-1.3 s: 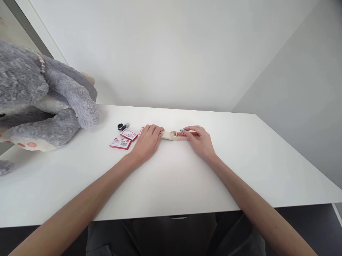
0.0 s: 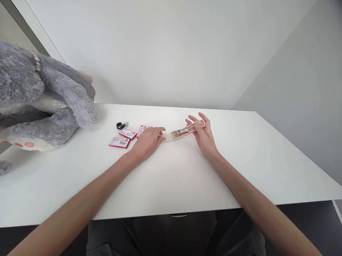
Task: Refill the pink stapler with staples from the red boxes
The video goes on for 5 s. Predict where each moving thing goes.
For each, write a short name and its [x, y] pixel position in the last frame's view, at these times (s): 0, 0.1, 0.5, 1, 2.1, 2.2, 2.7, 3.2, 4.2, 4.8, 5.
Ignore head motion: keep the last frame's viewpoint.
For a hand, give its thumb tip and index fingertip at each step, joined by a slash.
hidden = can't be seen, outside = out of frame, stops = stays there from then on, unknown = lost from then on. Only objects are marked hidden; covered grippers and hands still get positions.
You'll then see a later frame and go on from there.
red and white staple box: [142, 130] [142, 130] [142, 130] [142, 130] [142, 130] [142, 130] [142, 130] [142, 130] [160, 134] [167, 139] [167, 140]
left hand: [163, 138]/[165, 132] [164, 138]/[167, 133] [167, 140]/[169, 138] [171, 145]/[171, 142] [169, 138]/[168, 140] [169, 139]/[169, 137] [160, 142]/[178, 130] [160, 140]/[174, 124] [156, 134]/[163, 123] [165, 140]/[168, 133] [157, 134]/[162, 128]
right hand: [198, 121]/[197, 112] [195, 123]/[196, 112] [186, 130]/[188, 113] [179, 137]/[178, 126] [177, 140]/[172, 128] [177, 139]/[173, 128] [176, 138]/[173, 128] [176, 137]/[175, 124] [185, 129]/[182, 130] [181, 131]/[180, 131] [181, 131]/[180, 131]

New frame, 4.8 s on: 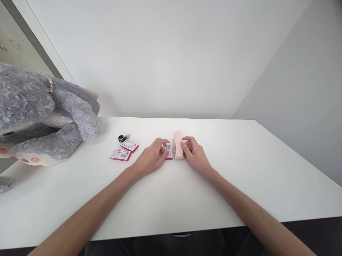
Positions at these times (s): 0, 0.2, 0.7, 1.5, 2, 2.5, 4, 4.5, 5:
red and white staple box: [129, 146] [129, 146] [129, 146] [129, 146] [140, 145] [151, 144] [158, 145] [165, 146] [170, 150]
red and white staple box: [121, 155] [121, 155] [121, 155] [125, 153] [132, 151] [130, 153] [152, 148] [157, 149] [160, 149]
left hand: [167, 152]/[169, 144] [159, 146]/[164, 139] [154, 142]/[147, 131] [161, 145]/[154, 134] [161, 147]/[162, 135] [156, 143]/[151, 134] [163, 152]/[158, 135] [169, 154]/[163, 137] [175, 157]/[167, 135]

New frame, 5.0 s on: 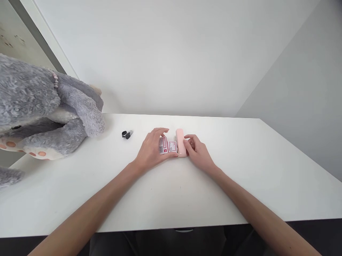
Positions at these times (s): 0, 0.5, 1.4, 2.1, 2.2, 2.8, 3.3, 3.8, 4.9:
red and white staple box: [172, 149] [172, 149] [173, 153] [173, 154] [173, 154] [158, 145] [156, 149] stops
red and white staple box: [173, 146] [170, 153] [173, 150] [173, 150] [173, 150] [165, 138] [149, 127] hidden [173, 155]
red and white staple box: [164, 145] [170, 148] [173, 145] [173, 145] [173, 145] [166, 134] [151, 124] [170, 140] [173, 152]
left hand: [178, 154]/[170, 131] [179, 164]/[173, 138] [176, 156]/[170, 134] [175, 156]/[170, 134] [175, 157]/[170, 134] [169, 141]/[161, 128] [147, 121]/[152, 124] [173, 150]/[169, 132] [161, 154]/[159, 137]

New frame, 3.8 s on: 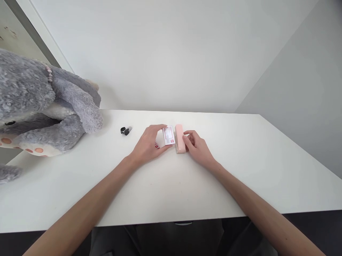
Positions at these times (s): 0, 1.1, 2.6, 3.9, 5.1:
red and white staple box: [156, 145] [152, 144] [171, 141] stops
red and white staple box: [168, 136] [172, 148] stops
small black clip: [126, 131] [126, 131] [126, 131] hidden [168, 133]
left hand: [172, 145]/[168, 128] [160, 150]/[158, 133] [174, 156]/[170, 133] [149, 135]/[145, 121] [158, 142]/[165, 128]

